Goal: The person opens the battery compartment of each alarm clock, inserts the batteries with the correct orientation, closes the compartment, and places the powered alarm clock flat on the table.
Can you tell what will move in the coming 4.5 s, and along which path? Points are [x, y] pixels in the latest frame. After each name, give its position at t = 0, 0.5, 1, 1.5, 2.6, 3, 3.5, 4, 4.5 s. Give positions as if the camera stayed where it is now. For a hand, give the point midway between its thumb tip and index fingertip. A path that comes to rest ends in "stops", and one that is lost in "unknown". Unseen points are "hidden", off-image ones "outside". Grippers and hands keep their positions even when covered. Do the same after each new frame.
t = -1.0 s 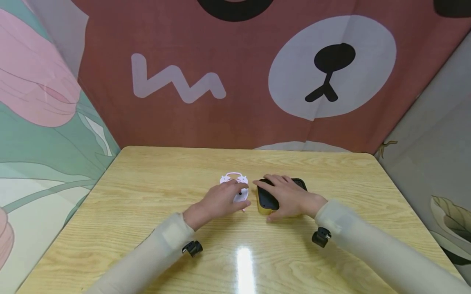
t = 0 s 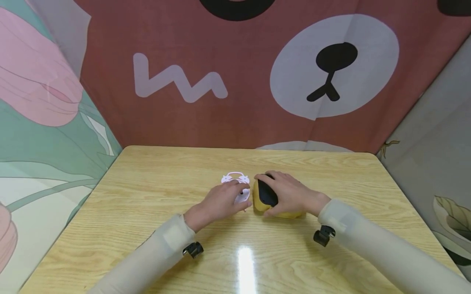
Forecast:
yellow rectangular alarm clock: [279, 196] [276, 193] [273, 190] [275, 187] [284, 187] stops
right hand: [260, 196] [262, 188] [265, 183] [273, 179] [283, 178] [283, 179] [281, 176] [277, 176] [270, 181]

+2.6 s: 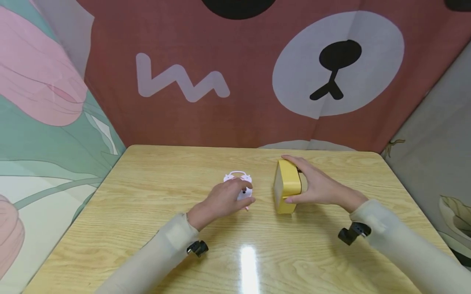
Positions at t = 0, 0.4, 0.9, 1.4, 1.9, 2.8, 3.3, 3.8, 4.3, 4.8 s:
yellow rectangular alarm clock: [286, 186] [287, 186] [288, 186] [287, 187] [287, 187] [283, 187] [281, 188] [284, 190] [285, 193] [286, 196]
right hand: [285, 178] [285, 178] [283, 175] [279, 176] [273, 181] [279, 182] [281, 179] [289, 180] [295, 186] [298, 193]

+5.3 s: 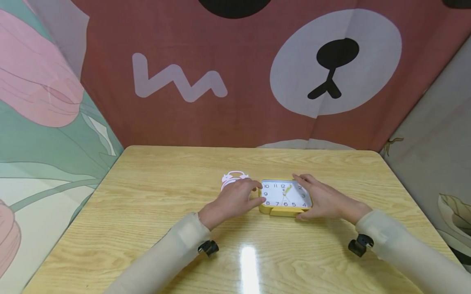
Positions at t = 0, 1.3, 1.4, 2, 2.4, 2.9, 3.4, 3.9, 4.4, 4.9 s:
left hand: [265, 195] [267, 192] [267, 192] [268, 193] [268, 192] [268, 190] [268, 188] stops
right hand: [296, 196] [303, 196] [303, 196] [304, 196] [304, 195] [304, 192] [304, 191] [304, 190] [303, 190] [305, 184]

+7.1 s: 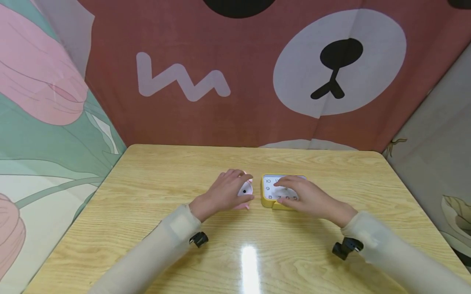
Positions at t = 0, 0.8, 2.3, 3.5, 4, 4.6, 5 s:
pink round alarm clock: [240, 190] [240, 190] [240, 190] [237, 189] [235, 189] [230, 189] [227, 190]
left hand: [255, 188] [248, 187] [249, 193] [246, 185] [239, 186] [232, 186] [227, 187]
right hand: [278, 194] [266, 196] [262, 197] [262, 196] stops

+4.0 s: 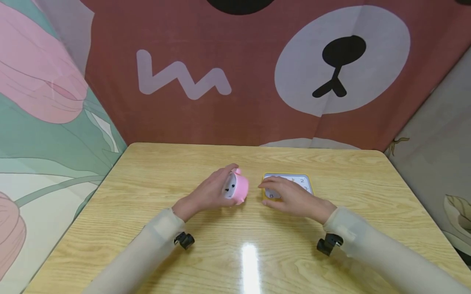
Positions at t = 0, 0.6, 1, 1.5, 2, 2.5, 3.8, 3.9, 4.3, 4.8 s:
left hand: [240, 185] [233, 185] [228, 186] [229, 185] [230, 182] [232, 178] [236, 190] stops
right hand: [262, 195] [262, 196] [260, 197] [259, 196] [259, 196] [257, 194] stops

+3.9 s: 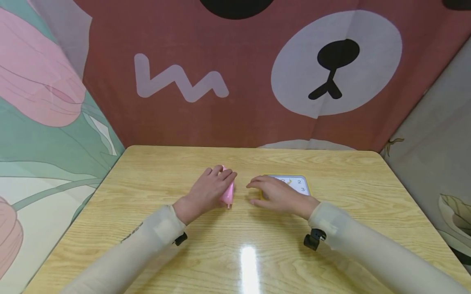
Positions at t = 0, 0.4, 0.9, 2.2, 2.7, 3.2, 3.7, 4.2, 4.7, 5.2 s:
pink round alarm clock: [227, 189] [228, 190] [230, 190] [231, 192] [232, 194] [233, 194] [232, 195] [232, 195] [234, 196] [236, 196]

